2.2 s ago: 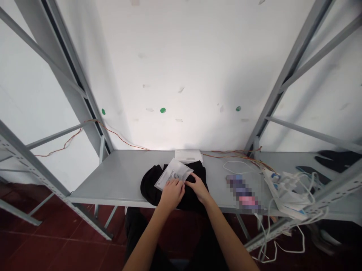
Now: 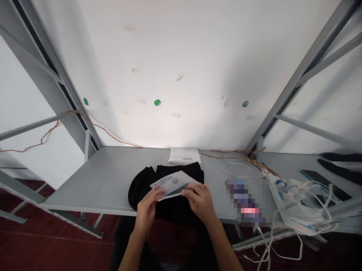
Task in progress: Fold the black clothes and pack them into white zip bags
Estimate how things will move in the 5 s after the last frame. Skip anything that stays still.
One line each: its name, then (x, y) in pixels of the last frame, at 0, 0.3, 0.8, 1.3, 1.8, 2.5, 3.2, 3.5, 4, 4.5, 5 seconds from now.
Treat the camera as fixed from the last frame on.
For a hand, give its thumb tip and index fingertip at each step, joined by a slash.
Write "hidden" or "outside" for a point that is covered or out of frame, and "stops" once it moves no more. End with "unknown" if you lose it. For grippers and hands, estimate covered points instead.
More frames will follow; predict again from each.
white translucent zip bag: (174, 184) (174, 192) (171, 180) (158, 153) stops
black cloth garment: (175, 189) (174, 195) (171, 183) (158, 155) stops
black cloth garment: hidden hidden (167, 199) (171, 188) (175, 190) (171, 198) (169, 197) (168, 197) (168, 197) (183, 197) (178, 195)
left hand: (155, 198)/(162, 202) (148, 193)/(153, 193) (155, 175)/(155, 172) (168, 173)/(170, 168) (163, 174)/(165, 173) (147, 200)/(149, 199) (149, 207)/(142, 199) (137, 202)/(125, 196) (153, 186)/(151, 183) (177, 197)/(183, 191) (157, 186)/(157, 180)
right hand: (186, 193)/(183, 195) (193, 195)/(190, 191) (176, 178)/(177, 168) (189, 175)/(189, 166) (202, 183)/(199, 182) (207, 204)/(202, 202) (167, 195)/(165, 183) (168, 193)/(165, 182) (168, 193)/(166, 182) (189, 179)/(190, 170) (168, 192)/(171, 182)

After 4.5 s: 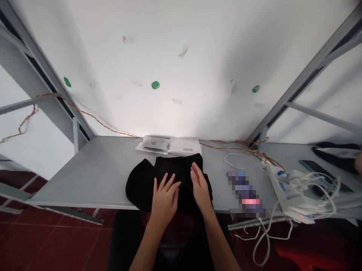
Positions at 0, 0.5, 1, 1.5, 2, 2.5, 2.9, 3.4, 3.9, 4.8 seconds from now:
white translucent zip bag: hidden hidden hidden (186, 145) (185, 144) (174, 173) (169, 173) (168, 172) (166, 178) (171, 179)
black cloth garment: (183, 189) (178, 187) (188, 186) (192, 189) (193, 186) (196, 188) (193, 186) (187, 190) (182, 186) (175, 180)
left hand: (178, 191)/(184, 184) (156, 180)/(155, 173) (180, 173)/(178, 166) (173, 181)/(177, 176) (177, 149)/(176, 151) (171, 191)/(172, 197) (171, 186)/(172, 185) (172, 186)/(174, 188) (176, 192)/(175, 196) (179, 193)/(182, 195)
right hand: (191, 172)/(191, 162) (168, 185)/(171, 174) (194, 178)/(199, 165) (204, 177)/(202, 167) (196, 146)/(198, 144) (198, 185)/(203, 162) (199, 185)/(200, 177) (192, 186)/(189, 176) (186, 181)/(187, 172) (176, 184)/(179, 171)

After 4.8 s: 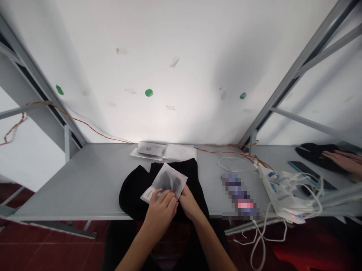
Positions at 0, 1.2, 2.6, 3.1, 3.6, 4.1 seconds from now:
white translucent zip bag: (166, 186) (167, 195) (169, 198) (169, 197) (170, 198) (162, 190)
black cloth garment: (171, 187) (172, 193) (172, 203) (171, 202) (171, 203) (164, 192)
left hand: (174, 200)/(177, 202) (162, 223)/(169, 223) (139, 211)/(145, 215) (167, 200)/(168, 184) (160, 208)/(155, 189) (150, 196)/(152, 181)
right hand: (171, 190)/(174, 177) (185, 203)/(184, 196) (196, 210)/(195, 208) (172, 202)/(170, 184) (184, 199)/(187, 183) (176, 190)/(177, 176)

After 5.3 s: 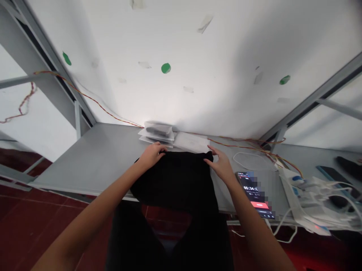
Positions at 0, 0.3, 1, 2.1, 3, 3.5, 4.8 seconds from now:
black cloth garment: (178, 177) (180, 187) (177, 188) (180, 184) (179, 181) (177, 182) (183, 182)
left hand: (163, 153)/(167, 152) (159, 172)/(162, 174) (149, 202)/(162, 194) (159, 170)/(157, 172) (158, 168)/(163, 166) (141, 173)/(136, 173) unknown
right hand: (204, 157)/(206, 147) (212, 182)/(208, 182) (211, 219)/(198, 205) (216, 176)/(212, 179) (174, 190)/(175, 173) (164, 173)/(162, 162) (165, 173)/(164, 162)

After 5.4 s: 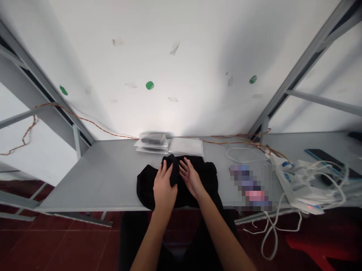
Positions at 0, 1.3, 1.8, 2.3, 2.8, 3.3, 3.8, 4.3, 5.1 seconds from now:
white translucent zip bag: (186, 147) (186, 147) (186, 147) (186, 147) (185, 146) (183, 151) (170, 176) stops
black cloth garment: (186, 183) (189, 183) (201, 180) (197, 180) (196, 179) (196, 179) (206, 177) (216, 178) (196, 180)
left hand: (173, 180)/(174, 163) (170, 175)/(167, 167) (188, 181)/(189, 171) (190, 182)/(194, 171) (173, 158)/(175, 155) (177, 160)/(179, 163) (179, 183)/(177, 177) (179, 187)/(179, 190) (178, 190)/(178, 194)
right hand: (188, 161)/(182, 154) (184, 171)/(182, 163) (216, 176)/(213, 166) (200, 177)/(197, 166) (203, 150)/(202, 146) (206, 150)/(205, 145) (210, 178)/(201, 161) (216, 178)/(207, 160) (194, 175)/(193, 165)

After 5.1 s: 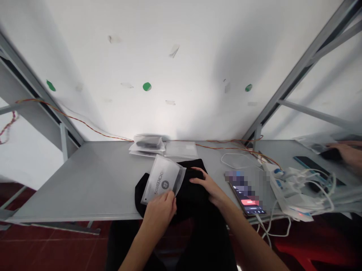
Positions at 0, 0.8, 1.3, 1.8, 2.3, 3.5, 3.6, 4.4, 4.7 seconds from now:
white translucent zip bag: (163, 181) (164, 178) (171, 175) (173, 174) (182, 180) (181, 177) (181, 176) (183, 173) (184, 173)
black cloth garment: (192, 188) (186, 195) (185, 194) (183, 190) (196, 197) (190, 194) stops
left hand: (173, 197)/(173, 202) (172, 196)/(172, 200) (171, 196)/(172, 201) (170, 194)/(171, 196) (161, 185)/(163, 174) (176, 201)/(178, 195) (176, 200)/(177, 199) (180, 196)/(181, 191) (177, 193)/(179, 195)
right hand: (190, 182)/(188, 170) (186, 191)/(184, 181) (184, 180)/(185, 175) (181, 174)/(183, 171) (195, 180)/(193, 176) (190, 188)/(192, 172) (190, 186)/(193, 170) (194, 178)/(195, 173) (189, 186)/(196, 170)

